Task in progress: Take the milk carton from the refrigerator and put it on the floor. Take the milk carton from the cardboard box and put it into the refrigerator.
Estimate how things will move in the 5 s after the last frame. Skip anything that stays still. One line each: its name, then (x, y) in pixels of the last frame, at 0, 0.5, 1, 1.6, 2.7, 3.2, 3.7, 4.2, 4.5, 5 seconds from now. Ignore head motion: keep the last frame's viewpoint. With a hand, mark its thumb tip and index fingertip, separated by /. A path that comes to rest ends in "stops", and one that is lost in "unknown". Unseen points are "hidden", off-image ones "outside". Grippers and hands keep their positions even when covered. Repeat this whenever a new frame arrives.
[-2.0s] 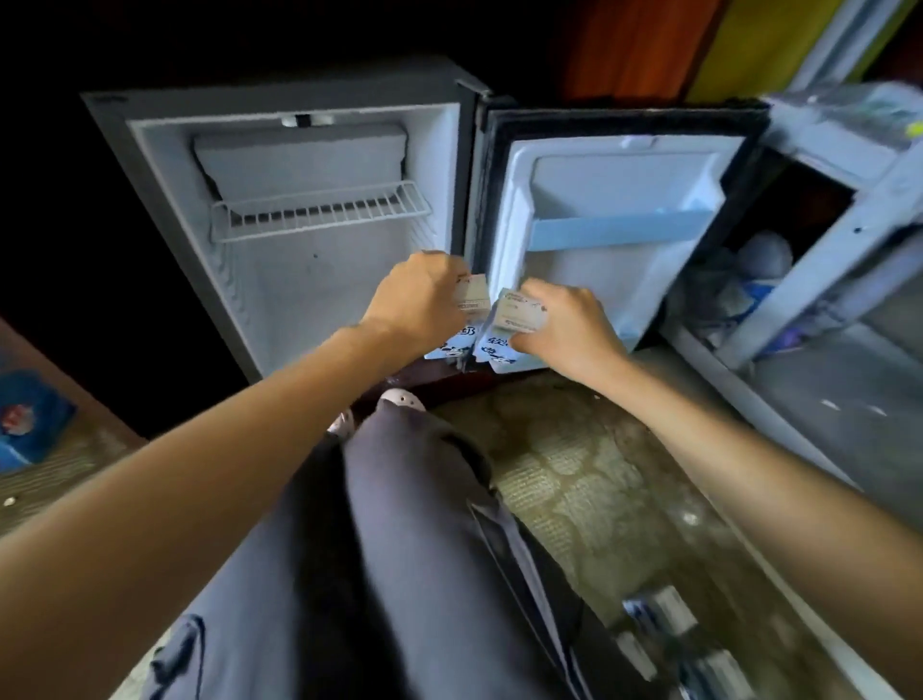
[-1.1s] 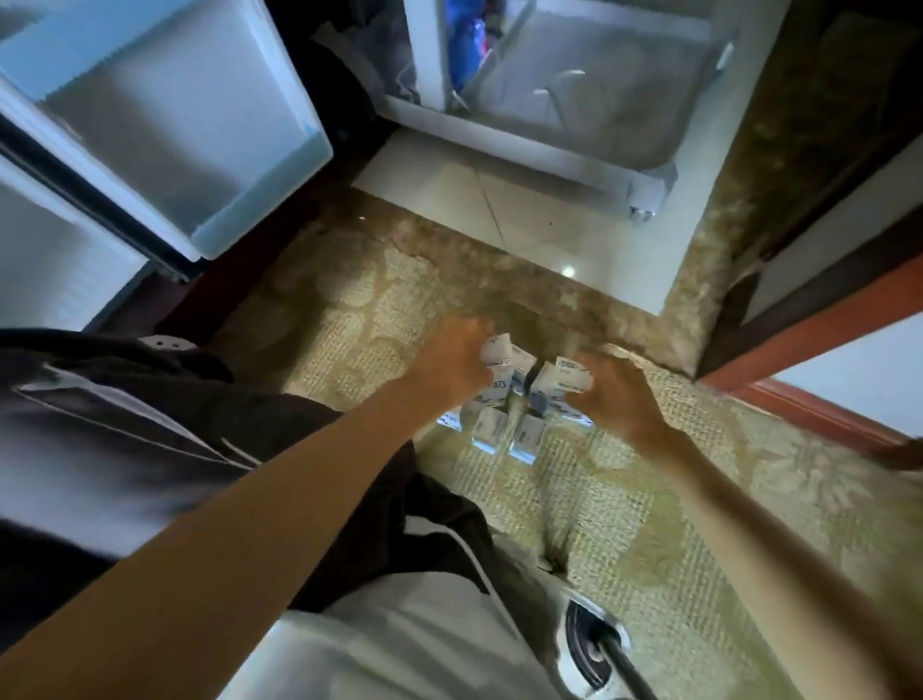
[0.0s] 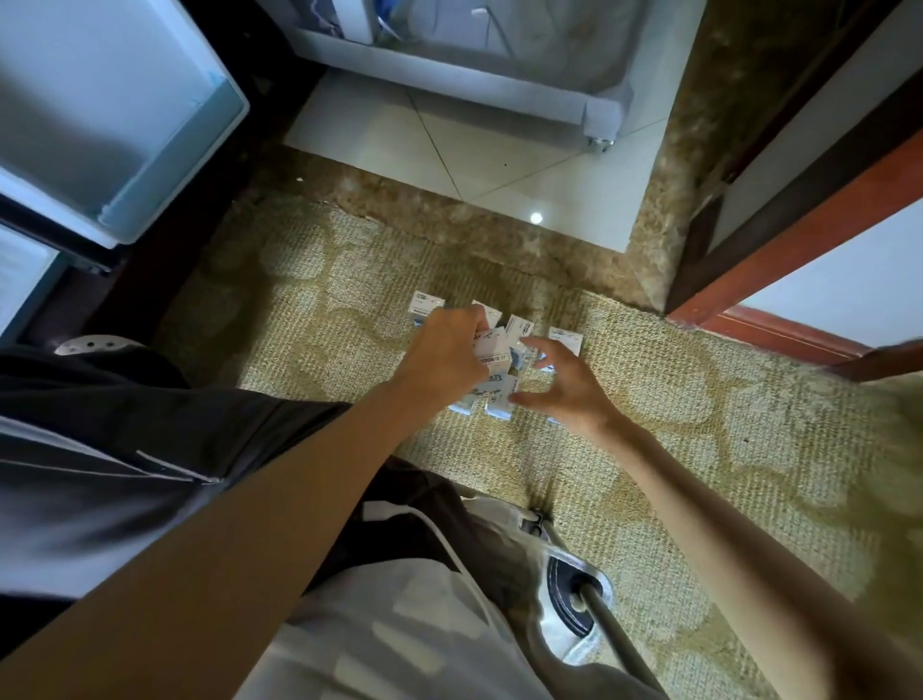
blue and white milk carton: (493, 361) (586, 347) (630, 363) (610, 361) hidden hidden hidden hidden hidden hidden
left hand: (481, 366)/(485, 335) (557, 343)/(555, 323) (529, 375)/(522, 377) (507, 360)/(499, 348) outside outside outside outside outside outside
right hand: (511, 398)/(518, 341) (572, 357)/(596, 321) (632, 370)/(650, 354) (631, 367)/(640, 335) outside outside outside outside outside outside

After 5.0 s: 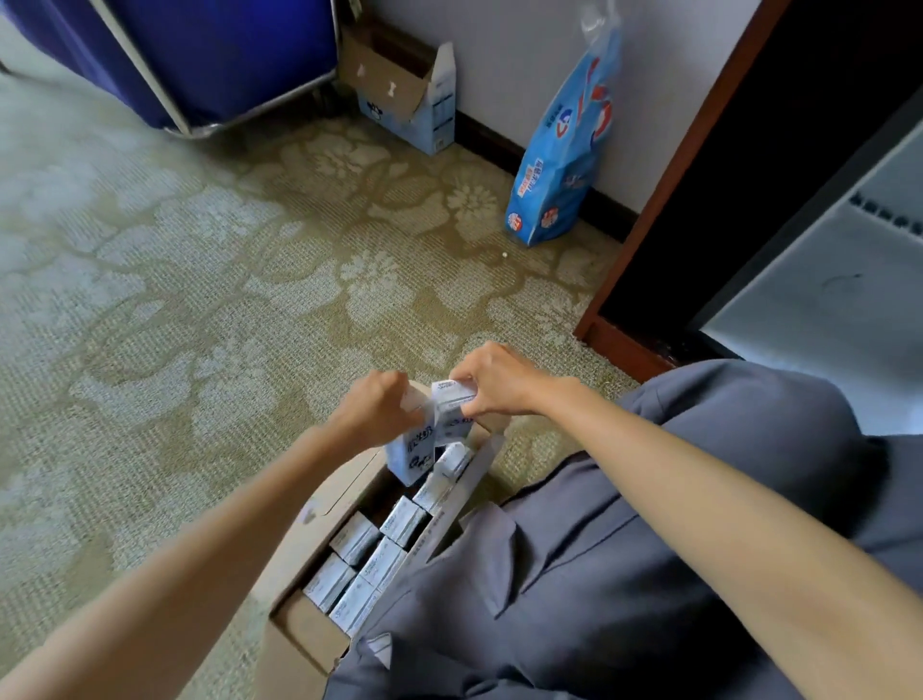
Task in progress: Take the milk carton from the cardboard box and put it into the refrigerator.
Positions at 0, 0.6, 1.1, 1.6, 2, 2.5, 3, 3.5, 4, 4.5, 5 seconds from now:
blue and white milk carton: (412, 440) (722, 225) outside outside outside outside outside outside outside stops
blue and white milk carton: (451, 408) (802, 250) outside outside outside outside outside outside outside stops
left hand: (421, 405)/(406, 403) (718, 205)/(706, 185) outside outside outside outside outside (920, 212)/(918, 170) (903, 216)/(903, 188) (590, 239)/(583, 251) (420, 484)/(404, 494)
right hand: (464, 407)/(478, 399) (828, 257)/(830, 243) outside outside outside outside outside outside outside (678, 252)/(695, 219) (466, 469)/(451, 458)

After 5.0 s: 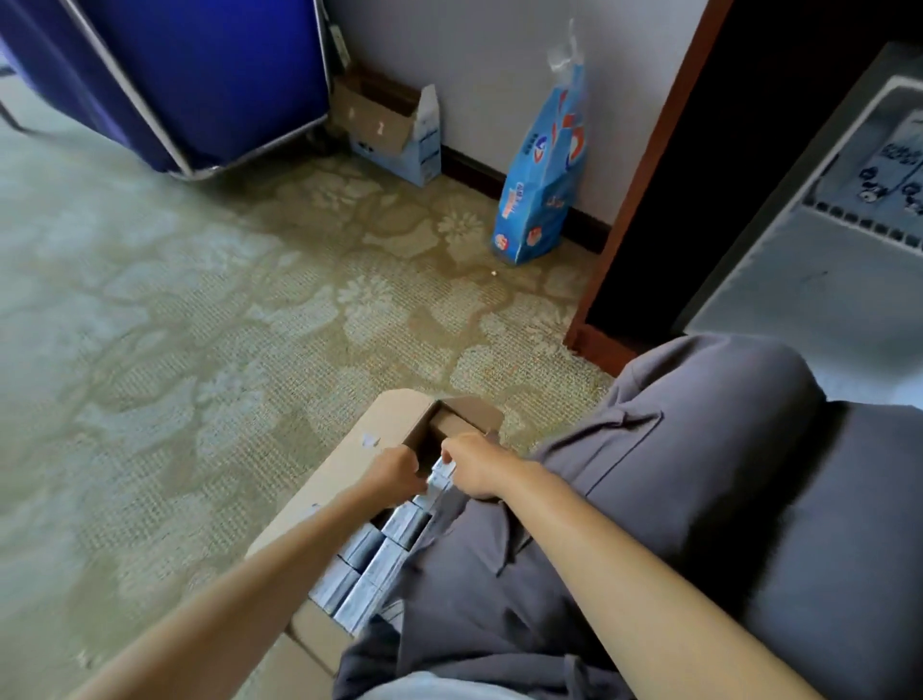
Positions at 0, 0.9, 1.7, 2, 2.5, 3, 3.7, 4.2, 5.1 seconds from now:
blue and white milk carton: (428, 495) (420, 495) (415, 460) (481, 349) (814, 218) outside outside outside outside
blue and white milk carton: (405, 522) (390, 492) (392, 445) (447, 330) (744, 219) (856, 228) (898, 232) (882, 246) (906, 234)
left hand: (420, 484)/(404, 493) (391, 496)/(375, 481) (402, 418)/(384, 402) (467, 312)/(446, 290) (765, 200)/(746, 179) (908, 198)/(894, 178) outside/(918, 205) (916, 228)/(913, 221) outside
right hand: (462, 464)/(448, 456) (424, 490)/(425, 467) (404, 458)/(428, 435) (472, 332)/(512, 327) (808, 203)/(841, 207) outside outside outside outside

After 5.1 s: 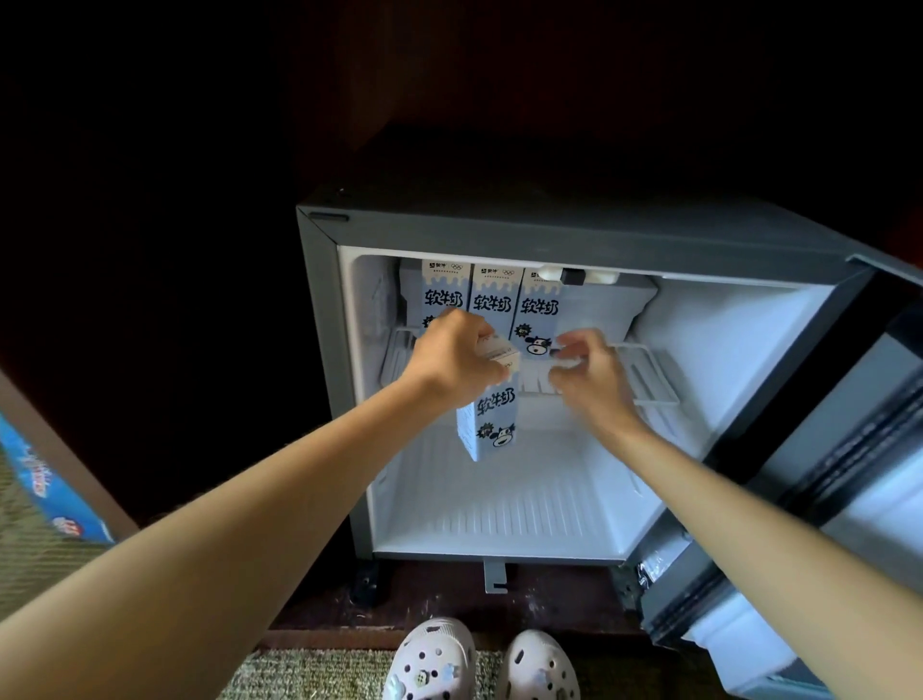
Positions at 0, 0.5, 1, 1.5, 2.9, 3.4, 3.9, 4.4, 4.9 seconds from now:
blue and white milk carton: (490, 403) (605, 364) (606, 334) (587, 315) hidden hidden hidden hidden hidden
left hand: (500, 370)/(498, 351) (572, 368)/(616, 334) (521, 363)/(541, 337) (528, 380)/(532, 349) unknown
right hand: (549, 372)/(555, 338) (558, 375)/(579, 351) (584, 360)/(599, 324) (570, 348)/(570, 335) unknown

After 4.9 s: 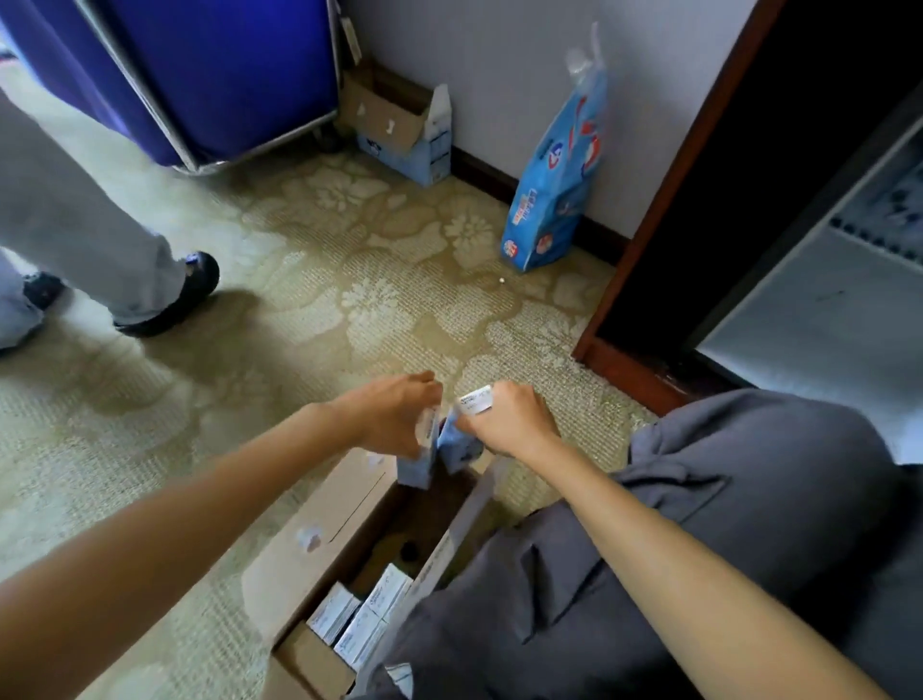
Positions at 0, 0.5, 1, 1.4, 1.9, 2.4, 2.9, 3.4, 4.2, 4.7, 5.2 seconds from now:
blue and white milk carton: (464, 429) (761, 280) outside outside outside outside outside stops
blue and white milk carton: (420, 446) (690, 270) outside outside outside outside outside (898, 315) (815, 342) (798, 315) (794, 309)
left hand: (424, 444)/(437, 404) (701, 272)/(692, 221) outside outside outside outside outside (882, 303)/outside (798, 326)/(826, 303) (773, 326)/(787, 324) (780, 324)/(782, 321)
right hand: (452, 407)/(488, 403) (777, 252)/(795, 256) outside outside outside outside outside outside (794, 356)/(804, 341) (783, 334)/(793, 321) (782, 328)/(794, 319)

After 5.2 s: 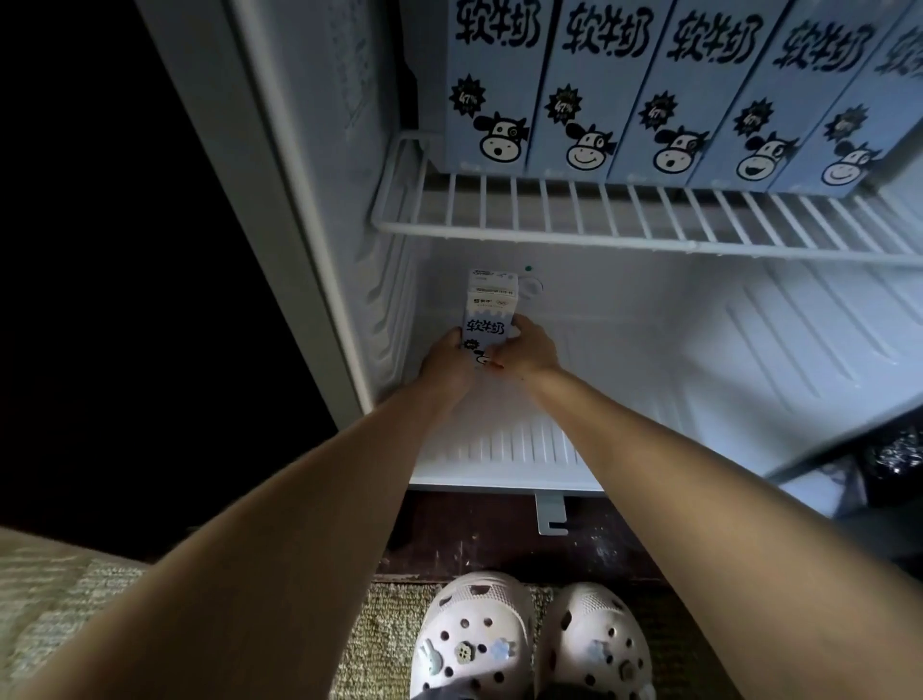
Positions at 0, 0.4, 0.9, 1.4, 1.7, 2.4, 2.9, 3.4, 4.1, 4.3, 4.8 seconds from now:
blue and white milk carton: hidden hidden hidden hidden hidden hidden hidden hidden hidden outside (505, 405)
blue and white milk carton: hidden hidden hidden hidden hidden hidden hidden hidden hidden (667, 552) (567, 393)
left hand: (481, 354)/(486, 339) (458, 359)/(469, 349) unknown
right hand: (489, 354)/(498, 326) (523, 362)/(523, 345) unknown

